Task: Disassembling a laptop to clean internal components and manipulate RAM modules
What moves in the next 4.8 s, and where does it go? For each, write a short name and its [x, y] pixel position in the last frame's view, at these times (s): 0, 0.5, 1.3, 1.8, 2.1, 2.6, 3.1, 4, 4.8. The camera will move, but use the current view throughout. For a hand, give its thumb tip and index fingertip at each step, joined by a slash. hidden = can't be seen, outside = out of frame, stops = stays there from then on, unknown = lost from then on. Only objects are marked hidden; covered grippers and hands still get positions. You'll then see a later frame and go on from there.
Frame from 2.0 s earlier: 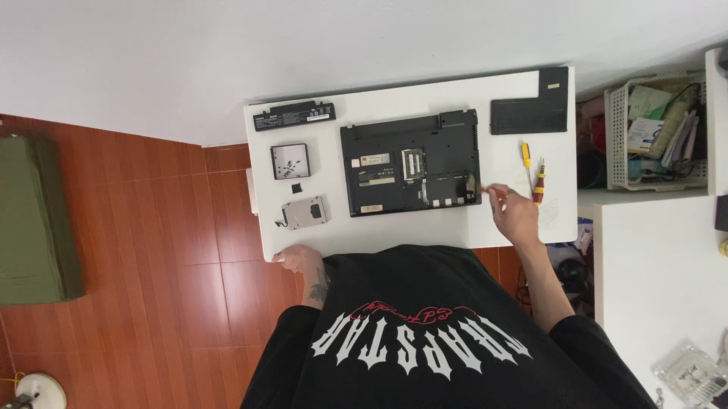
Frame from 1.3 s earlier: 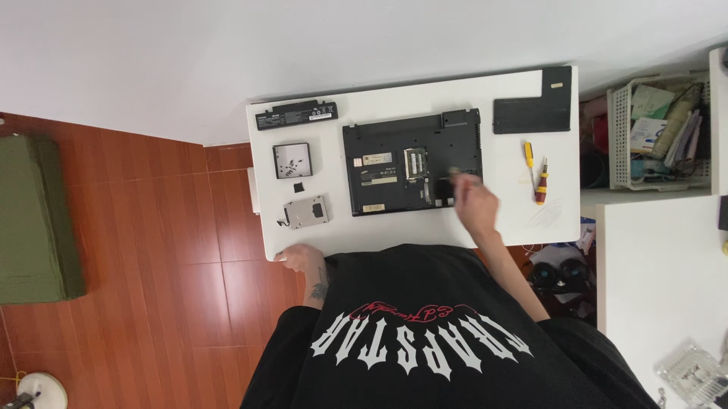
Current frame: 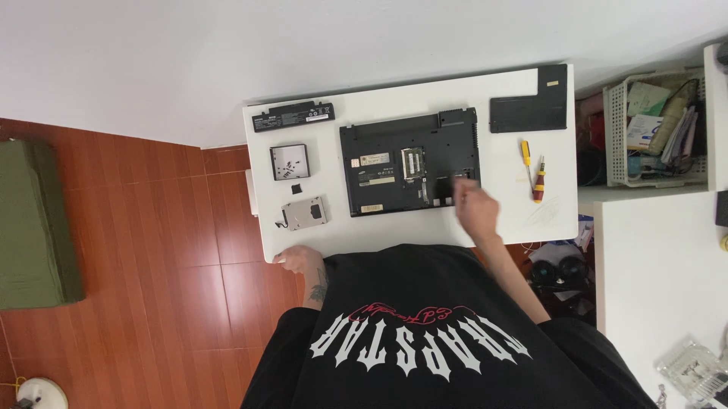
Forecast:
small orange-handled brush: [462, 183] [447, 199] [446, 192] [469, 194] [448, 201] [454, 192] [456, 182] [475, 188] [482, 181]
right hand: [451, 184]/[457, 200] [440, 202]/[441, 199] [449, 195]/[446, 194] [443, 198]/[448, 208] [448, 200]/[449, 201] [454, 190]/[455, 190] [464, 184]/[461, 182] [480, 181]/[480, 184] [486, 182]/[487, 185]

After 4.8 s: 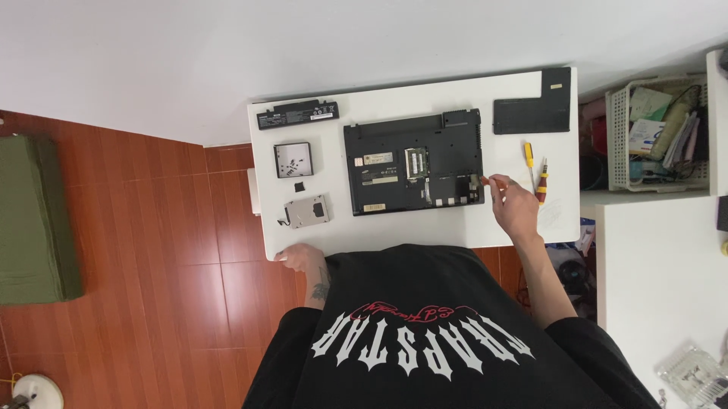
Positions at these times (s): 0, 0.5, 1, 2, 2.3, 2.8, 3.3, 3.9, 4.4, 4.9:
small orange-handled brush: [487, 182] [489, 194] [476, 181] [436, 187] [426, 192] [426, 190] [426, 158] [428, 158] [435, 165] [437, 164]
right hand: [490, 183]/[491, 186] [499, 184]/[502, 195] [474, 181]/[472, 177] [442, 191]/[440, 191] [430, 195]/[428, 194] [432, 187]/[430, 188] [430, 158]/[426, 158] [433, 154]/[428, 157] [438, 159]/[437, 165] [435, 161]/[445, 174]

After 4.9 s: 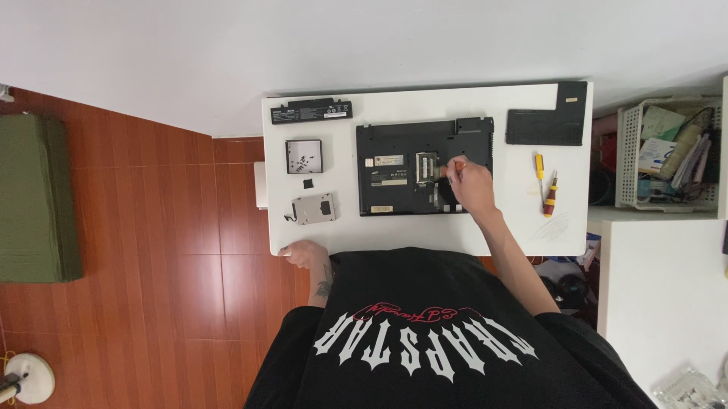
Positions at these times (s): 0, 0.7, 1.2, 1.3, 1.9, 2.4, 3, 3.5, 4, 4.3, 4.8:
small orange-handled brush: [448, 169] [443, 160] [427, 159] [429, 158] [435, 165] [434, 180] [436, 192] [442, 169] [448, 162] [440, 171] [441, 175]
right hand: [447, 166]/[455, 180] [444, 160]/[445, 164] [427, 162]/[425, 159] [434, 158]/[430, 160] [437, 160]/[435, 164] [438, 184]/[433, 181] [442, 192]/[440, 194] [451, 168]/[445, 168] [449, 164]/[449, 163] [440, 165]/[446, 177] [444, 170]/[443, 176]

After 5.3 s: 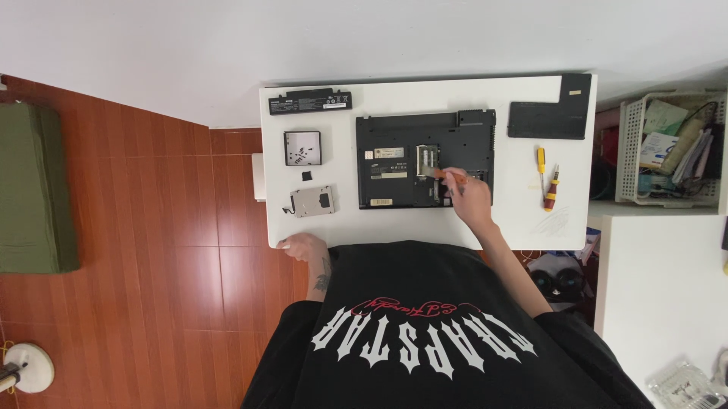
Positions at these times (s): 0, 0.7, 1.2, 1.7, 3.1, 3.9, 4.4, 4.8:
small orange-handled brush: [444, 175] [466, 179] [483, 179] [486, 180] [502, 194] [486, 196] [456, 191] [482, 184]
right hand: [447, 175]/[443, 176] [471, 176]/[467, 181] [488, 179]/[488, 184] [488, 181]/[485, 184] [505, 194]/[502, 197] [486, 192]/[485, 204] [455, 192]/[454, 193] [486, 187]/[487, 188]

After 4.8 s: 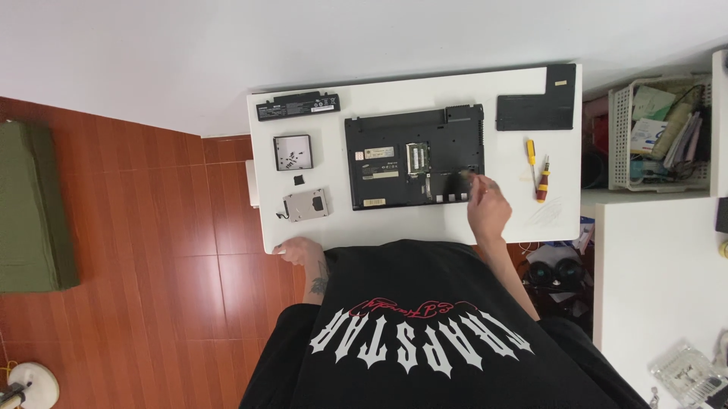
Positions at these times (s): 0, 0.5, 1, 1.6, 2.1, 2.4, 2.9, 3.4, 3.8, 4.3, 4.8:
small orange-handled brush: [472, 178] [459, 199] [465, 184] [478, 189] [454, 198] [443, 194] [448, 190] stops
right hand: [477, 181]/[477, 182] [453, 195]/[451, 197] [468, 182]/[464, 181] [478, 186]/[484, 193] [457, 193]/[457, 202] [440, 193]/[448, 200] [448, 184]/[454, 197] [455, 178]/[448, 182] [457, 181]/[453, 186] [458, 181]/[453, 184] [448, 181]/[443, 184]

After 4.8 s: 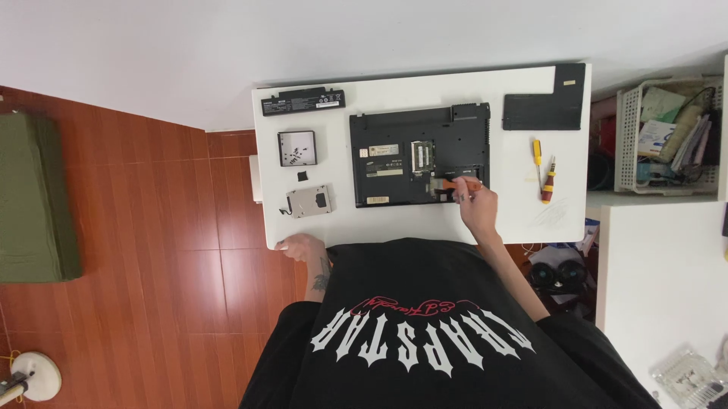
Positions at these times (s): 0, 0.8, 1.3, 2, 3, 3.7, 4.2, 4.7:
small orange-handled brush: [452, 184] [432, 180] [437, 194] [472, 195] [487, 182] [500, 165] [489, 165] [422, 167]
right hand: [453, 180]/[448, 182] [441, 177]/[437, 182] [440, 192]/[441, 197] [468, 197]/[474, 211] [488, 187]/[485, 188] [502, 174]/[502, 180] [489, 170]/[485, 168] [422, 174]/[415, 163]

